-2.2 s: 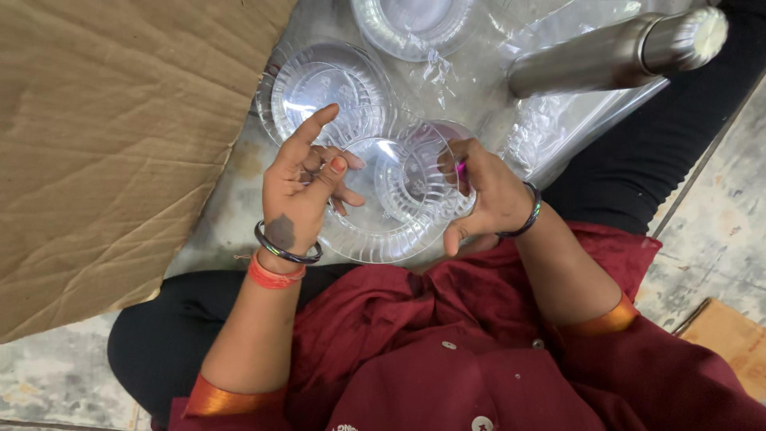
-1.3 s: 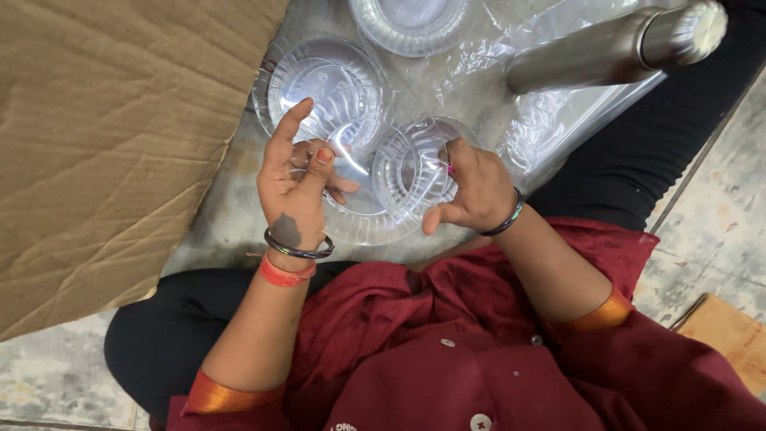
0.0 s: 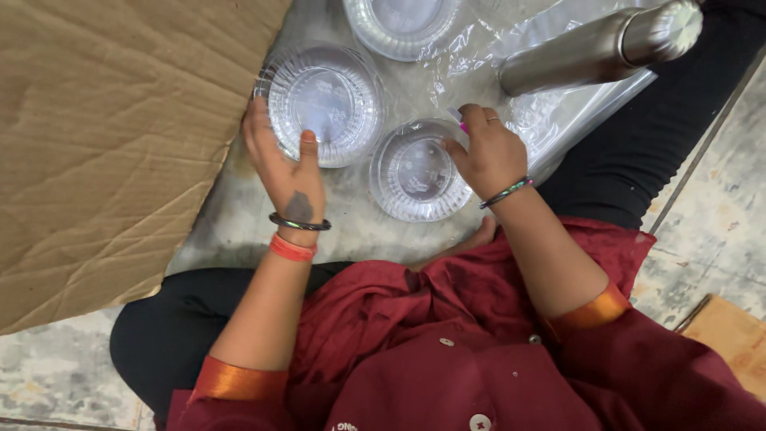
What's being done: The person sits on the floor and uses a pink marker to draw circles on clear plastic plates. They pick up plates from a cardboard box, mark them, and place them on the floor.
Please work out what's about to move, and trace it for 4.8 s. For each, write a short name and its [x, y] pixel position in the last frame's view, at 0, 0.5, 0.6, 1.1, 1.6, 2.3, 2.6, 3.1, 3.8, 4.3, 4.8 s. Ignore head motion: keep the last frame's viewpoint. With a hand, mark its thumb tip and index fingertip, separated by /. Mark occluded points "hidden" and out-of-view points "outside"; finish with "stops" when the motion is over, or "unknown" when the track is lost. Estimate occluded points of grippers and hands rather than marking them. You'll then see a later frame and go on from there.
pink marker-like tool: [464, 127] [481, 127] [486, 129] [476, 155] [466, 159] [445, 180] [442, 179] [440, 180] [440, 171] [463, 155] [453, 168]
clear plastic plate: [421, 170] [427, 167] [426, 165] [394, 157] [388, 183] [384, 214] [376, 214] [370, 203] [363, 178] [388, 140] [380, 182]
left hand: [309, 132]/[262, 102] [376, 162]/[373, 142] [380, 163]/[371, 137] [338, 148]/[306, 108] [338, 155]/[328, 111] [348, 175]/[354, 139] [347, 175]/[353, 141] [336, 166]/[336, 131] [322, 154]/[308, 116] [335, 149]/[303, 128] [337, 152]/[318, 105]
right hand: [445, 143]/[462, 115] [473, 122]/[479, 120] [475, 123]/[481, 118] [446, 161]/[443, 128] [451, 225]/[452, 152] [450, 262]/[440, 175] [444, 258]/[439, 174] [433, 231]/[439, 173] [424, 219]/[437, 161] [438, 165]/[440, 157] [440, 236]/[440, 161]

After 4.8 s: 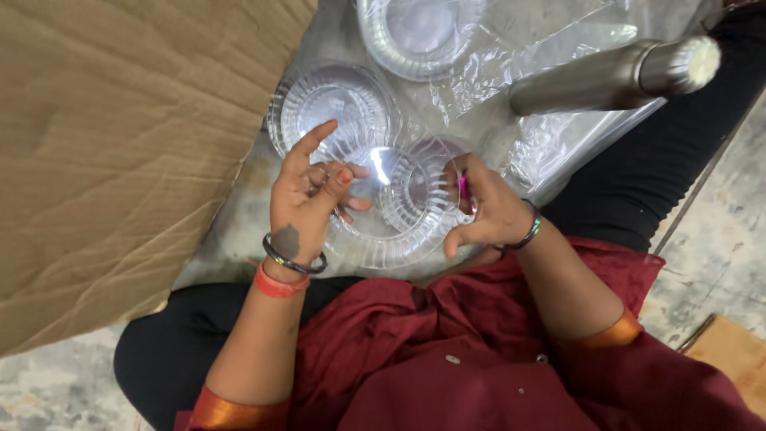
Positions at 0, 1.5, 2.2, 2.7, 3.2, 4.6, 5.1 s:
pink marker-like tool: [463, 186] [501, 183] [484, 150] [489, 160] [495, 149] [503, 165] [518, 167]
clear plastic plate: [390, 199] [333, 123] stops
clear plastic plate: hidden [432, 187] [432, 187] [436, 186] [420, 187] [434, 186] [445, 147]
left hand: [349, 170]/[331, 122] [355, 163]/[345, 147] [342, 161]/[322, 126] [406, 198]/[378, 156] [359, 171]/[352, 158] [380, 187]/[375, 144] [407, 204]/[359, 140]
right hand: [449, 254]/[449, 178] [470, 165]/[481, 148] [480, 144]/[478, 138] [464, 153]/[486, 154] [466, 150]/[478, 137] [471, 161]/[467, 142] [498, 140]/[520, 101]

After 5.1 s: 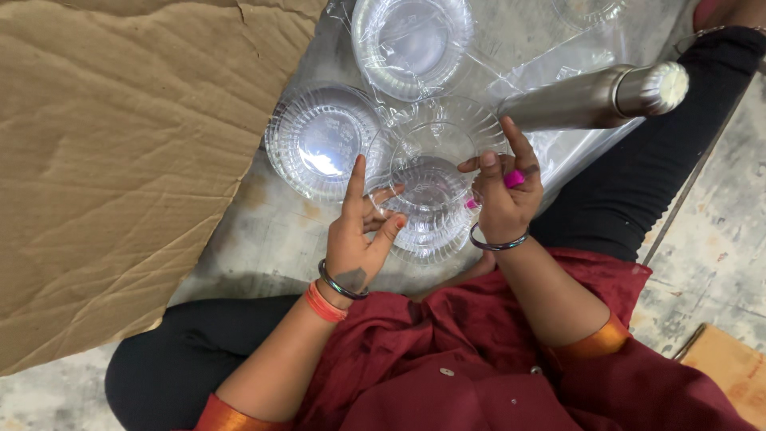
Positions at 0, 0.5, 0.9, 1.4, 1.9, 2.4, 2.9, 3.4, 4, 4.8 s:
pink marker-like tool: [507, 182] [509, 175] [509, 173] [487, 189] [464, 205] [480, 181] [453, 186] [438, 215] [439, 212] [433, 215]
clear plastic plate: [437, 164] [440, 158] [437, 162] [421, 219] [406, 239] [395, 212] [387, 215] [372, 235] [371, 228] [365, 205]
left hand: [401, 219]/[354, 157] [402, 229]/[356, 158] [392, 214]/[360, 156] [358, 210]/[382, 166] [374, 199]/[376, 186] [347, 187]/[335, 155] [343, 184]/[335, 151] [339, 192]/[344, 165] [331, 185]/[331, 156] [319, 176]/[312, 149]
right hand: [488, 156]/[508, 120] [489, 151]/[504, 120] [488, 152]/[505, 125] [451, 182]/[463, 151] [434, 202]/[425, 189] [516, 155]/[468, 148] [455, 192]/[444, 196] [443, 294]/[433, 216] [436, 284]/[437, 206] [414, 234]/[432, 202]

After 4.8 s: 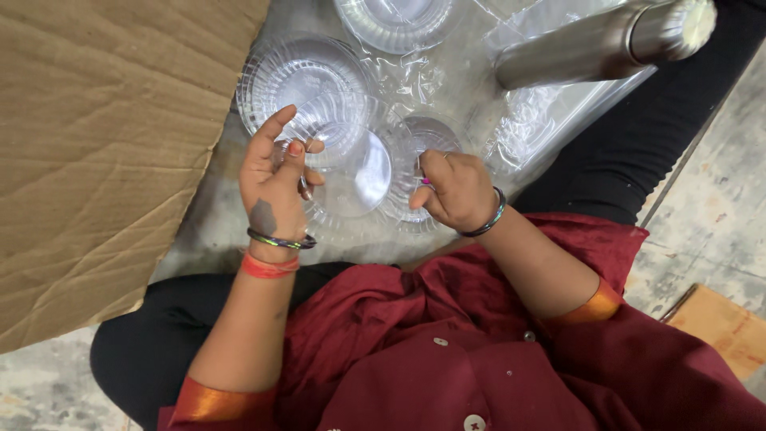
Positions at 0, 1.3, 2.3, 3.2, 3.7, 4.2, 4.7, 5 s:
pink marker-like tool: [425, 181] [438, 153] [461, 156] [466, 165] [457, 181] [444, 214] [432, 154] [434, 160]
clear plastic plate: [352, 172] [308, 99] stops
clear plastic plate: hidden [411, 173] [387, 161] [393, 199] [353, 160] [323, 144] [334, 147] [357, 165]
left hand: [300, 141]/[292, 111] [349, 156]/[331, 128] [323, 147]/[304, 117] [356, 162]/[341, 127] [291, 139]/[272, 107] [266, 137]/[237, 113] [282, 139]/[253, 107] [303, 140]/[285, 104]
right hand: [405, 202]/[423, 167] [420, 173]/[438, 156] [434, 142]/[428, 105] [433, 153]/[427, 139] [421, 173]/[419, 130] [401, 213]/[397, 187] [431, 157]/[426, 159] [415, 229]/[429, 155]

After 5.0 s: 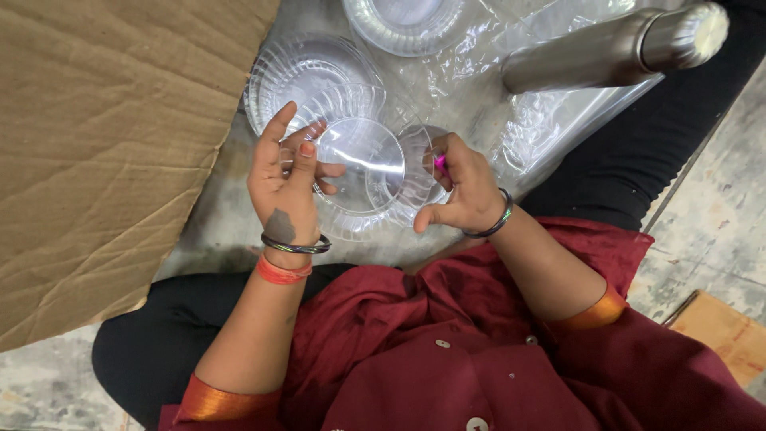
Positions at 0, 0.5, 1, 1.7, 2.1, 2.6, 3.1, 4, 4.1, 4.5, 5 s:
pink marker-like tool: [439, 163] [436, 169] [411, 192] [471, 132] [491, 149] [473, 169] [469, 173] [439, 186] [443, 189] [432, 203] [430, 206]
clear plastic plate: [361, 166] [357, 166] [327, 132] [310, 107] stops
clear plastic plate: hidden hidden hidden [417, 173] [418, 195] [402, 197] [381, 164] [374, 240] [373, 247] [365, 251] [362, 249]
left hand: [308, 140]/[291, 105] [306, 145]/[286, 110] [292, 155]/[253, 125] [343, 157]/[320, 119] [383, 176]/[374, 136] [364, 163]/[343, 129] [327, 153]/[313, 122] [357, 185]/[372, 156] [359, 191]/[375, 163] [357, 197]/[376, 172] [357, 195]/[376, 172]
right hand: [419, 231]/[433, 158] [408, 227]/[434, 159] [393, 212]/[412, 187] [460, 131]/[470, 129] [459, 143]/[456, 120] [444, 156]/[433, 125] [438, 157]/[441, 114] [441, 212]/[423, 196] [445, 226]/[435, 199] [459, 289]/[427, 209] [448, 293]/[429, 202]

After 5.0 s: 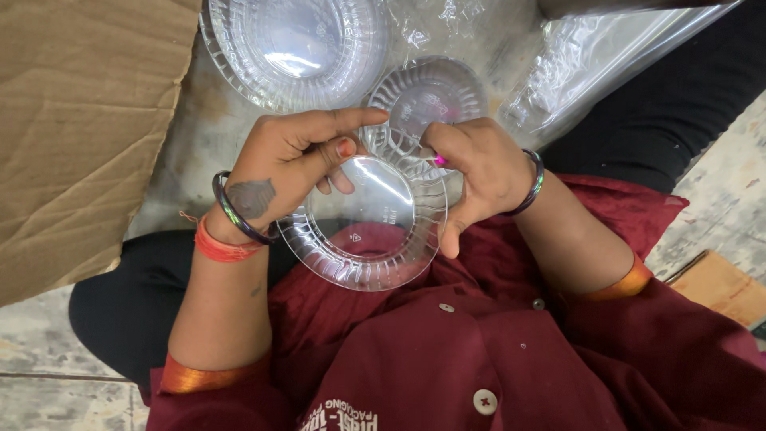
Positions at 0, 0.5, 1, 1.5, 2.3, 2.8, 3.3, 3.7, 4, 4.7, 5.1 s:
pink marker-like tool: [439, 159] [442, 157] [447, 153] [447, 143] [471, 55] [487, 61] [494, 83] [518, 105] [507, 121] [498, 114] [487, 122]
clear plastic plate: [361, 206] [358, 197] [359, 185] [355, 169] [303, 28] stops
clear plastic plate: hidden hidden hidden hidden [425, 116] [425, 116] [424, 118] [420, 121] [405, 94] [412, 143] [372, 99]
left hand: [356, 146]/[379, 117] [341, 134]/[362, 105] [330, 120]/[347, 99] [322, 104]/[332, 71] [243, 59]/outside [314, 74]/[302, 24] [379, 98]/[372, 62] [370, 107]/[350, 59] [340, 99]/[305, 53] [384, 117]/[365, 69] [308, 80]/[286, 56]
right hand: [455, 256]/[438, 155] [447, 240]/[439, 150] [441, 221]/[441, 142] [432, 221]/[444, 132] [447, 81]/[475, 53] [478, 63]/[486, 45] [482, 77]/[475, 66] [477, 86]/[482, 41] [468, 98]/[495, 32] [456, 101]/[457, 81] [451, 116]/[461, 47]

